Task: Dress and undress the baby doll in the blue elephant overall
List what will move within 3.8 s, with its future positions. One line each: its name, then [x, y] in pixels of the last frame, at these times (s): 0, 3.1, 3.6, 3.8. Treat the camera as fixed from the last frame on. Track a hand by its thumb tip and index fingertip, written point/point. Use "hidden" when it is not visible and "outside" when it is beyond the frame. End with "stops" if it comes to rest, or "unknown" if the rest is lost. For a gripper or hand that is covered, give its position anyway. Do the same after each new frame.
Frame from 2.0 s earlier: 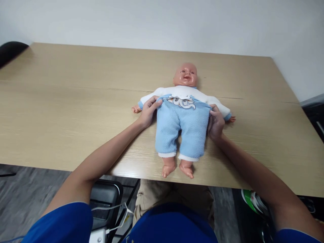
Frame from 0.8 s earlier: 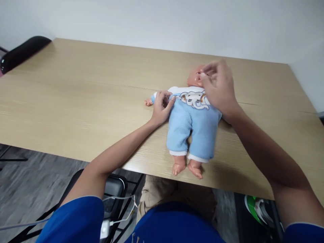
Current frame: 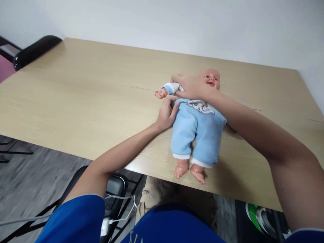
right hand: [177, 92]/[171, 86] [197, 82]/[199, 90] stops

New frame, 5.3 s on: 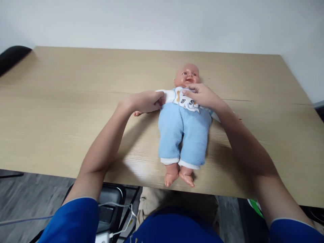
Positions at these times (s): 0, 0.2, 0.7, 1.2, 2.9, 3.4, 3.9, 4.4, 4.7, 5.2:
left hand: [159, 109]/[162, 106] [159, 107]/[161, 108] [160, 106]/[161, 107] [191, 104]/[197, 100] [203, 96]/[200, 97] [197, 92]/[198, 90] [194, 90]/[197, 83] [195, 92]/[198, 87] stops

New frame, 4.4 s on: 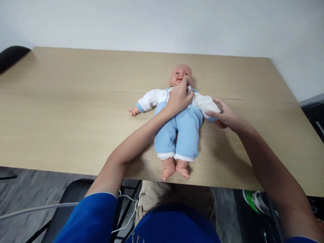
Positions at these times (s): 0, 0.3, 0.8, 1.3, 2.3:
left hand: [191, 91]/[193, 86] [190, 89]/[192, 88] [191, 92]/[193, 87] [200, 111]/[197, 110] [204, 102]/[207, 91]

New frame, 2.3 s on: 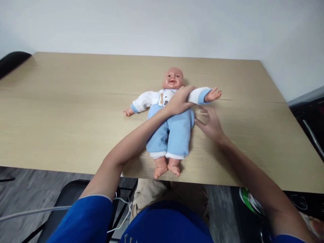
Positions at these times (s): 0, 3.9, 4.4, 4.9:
right hand: [193, 120]/[199, 107] [191, 125]/[202, 130] [189, 125]/[200, 129] [193, 119]/[199, 119]

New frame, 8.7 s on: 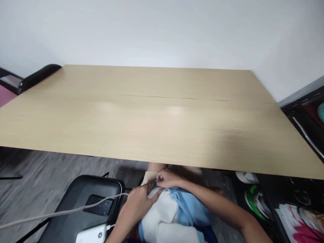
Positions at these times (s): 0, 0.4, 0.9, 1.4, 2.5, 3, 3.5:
blue elephant overall: [191, 208] [193, 209] [198, 209] [194, 205] [206, 207] [199, 192] [191, 176]
left hand: [157, 190]/[151, 196] [158, 196]/[153, 200] [154, 198]/[148, 203] [152, 195]/[146, 201] [152, 193]/[146, 200] [152, 193]/[147, 200] [151, 195]/[150, 190]
right hand: [158, 185]/[158, 185] [160, 181]/[162, 181] [185, 172]/[185, 174] [201, 184]/[200, 181] [227, 203]/[229, 205] unknown

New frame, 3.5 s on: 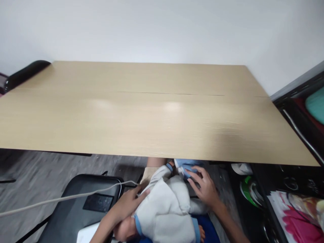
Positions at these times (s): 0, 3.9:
baby doll in white clothes: [163, 206] [175, 115]
left hand: [150, 189]/[149, 184] [165, 70]/[176, 70]
right hand: [190, 177]/[185, 171] [191, 110]/[194, 105]

